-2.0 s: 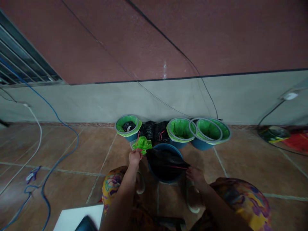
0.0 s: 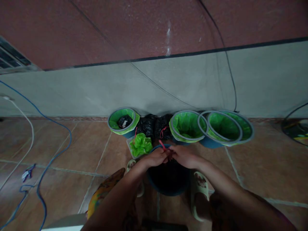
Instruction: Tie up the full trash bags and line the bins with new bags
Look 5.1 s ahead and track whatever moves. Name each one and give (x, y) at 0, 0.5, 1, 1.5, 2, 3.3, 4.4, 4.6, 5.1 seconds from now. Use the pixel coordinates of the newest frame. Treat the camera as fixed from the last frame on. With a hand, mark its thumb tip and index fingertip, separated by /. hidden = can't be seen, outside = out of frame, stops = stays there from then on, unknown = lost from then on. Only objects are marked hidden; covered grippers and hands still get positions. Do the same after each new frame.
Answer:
left hand: (171, 151)/(169, 161) (167, 149)/(167, 159) (167, 147)/(171, 151) (167, 158)/(174, 155) (166, 155)/(169, 154) (164, 154)/(164, 159) (167, 158)/(167, 161) stops
right hand: (173, 154)/(168, 157) (172, 151)/(169, 153) (185, 149)/(181, 150) (177, 152)/(170, 151) (169, 158)/(163, 156) (179, 151)/(180, 156) (171, 154)/(169, 156) (175, 153)/(173, 156) (177, 158)/(174, 159)

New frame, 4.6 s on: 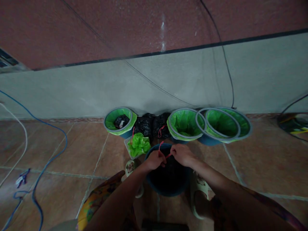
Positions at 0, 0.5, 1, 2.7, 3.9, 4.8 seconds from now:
black trash bag with red drawstring: (168, 172) (169, 172) (167, 176) (169, 177) (152, 143) (150, 122)
clear plastic tub of green bags: (138, 146) (138, 146) (138, 146) (138, 146) (138, 146) (129, 158)
right hand: (173, 152)/(171, 155) (176, 157)/(173, 158) (167, 158)/(162, 158) (168, 171)/(163, 162) (155, 114)/(159, 116) (148, 124)/(155, 118)

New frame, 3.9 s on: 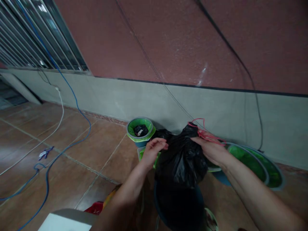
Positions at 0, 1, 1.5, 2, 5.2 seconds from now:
black trash bag with red drawstring: (182, 160) (168, 138) (163, 141) stops
clear plastic tub of green bags: (143, 155) (136, 165) (132, 172) (130, 169) (130, 169)
green bin liner bag: hidden hidden hidden (133, 163) (177, 218)
right hand: (190, 136)/(190, 138) (165, 139)/(172, 135) (163, 145)/(167, 138) (156, 159)/(155, 150) (203, 204)/(198, 195)

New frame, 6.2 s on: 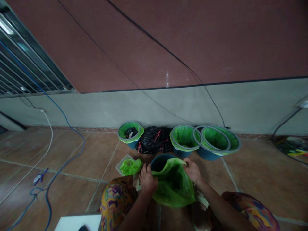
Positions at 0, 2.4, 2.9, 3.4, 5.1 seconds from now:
green bin liner bag: (173, 184) (172, 183) (171, 182) (170, 184) (169, 178)
left hand: (154, 178)/(150, 164) (147, 164)/(149, 163) (149, 172)/(152, 169) (144, 170)/(147, 167) (154, 156)/(155, 157)
right hand: (183, 163)/(183, 164) (173, 172)/(171, 157) (175, 161)/(174, 162) (185, 166)/(181, 162) (178, 156)/(180, 160)

